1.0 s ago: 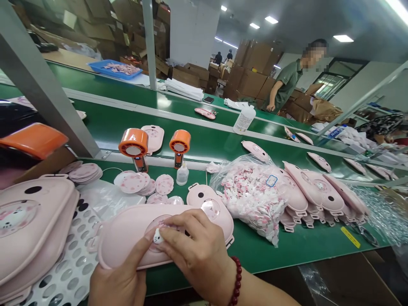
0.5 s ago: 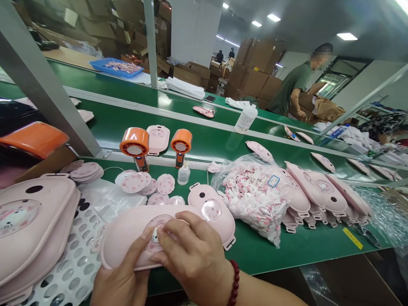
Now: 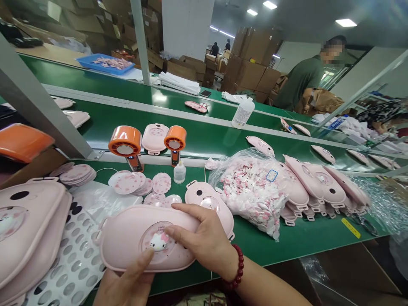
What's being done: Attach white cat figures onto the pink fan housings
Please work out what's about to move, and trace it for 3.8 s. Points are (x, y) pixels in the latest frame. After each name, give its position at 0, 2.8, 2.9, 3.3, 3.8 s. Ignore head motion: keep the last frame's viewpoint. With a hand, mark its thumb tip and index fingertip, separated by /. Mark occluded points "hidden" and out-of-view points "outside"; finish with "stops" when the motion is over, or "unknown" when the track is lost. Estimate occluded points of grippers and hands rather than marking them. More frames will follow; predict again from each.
pink fan housing: (150, 239) (216, 139) stops
pink fan housing: (155, 138) (143, 249) (143, 250) (134, 248) (116, 241)
left hand: (156, 240)/(140, 217) (134, 252)/(130, 235) (134, 252)/(130, 235) (135, 233)/(113, 216) (120, 228)/(102, 220)
right hand: (163, 233)/(168, 206) (158, 242)/(169, 201) (159, 241)/(168, 204) (164, 217)/(176, 186) (177, 186)/(175, 171)

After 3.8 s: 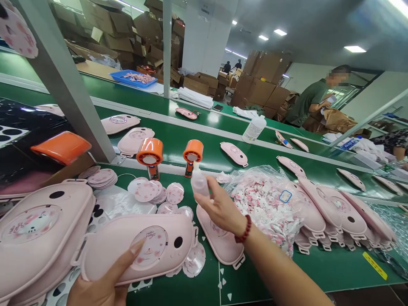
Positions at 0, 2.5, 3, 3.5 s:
pink fan housing: (139, 247) hidden hidden (169, 243)
small translucent glue bottle: (200, 182) (191, 182) stops
right hand: (195, 197)/(193, 182) (228, 192)/(228, 193) (232, 196)/(228, 195) (183, 247)/(178, 239)

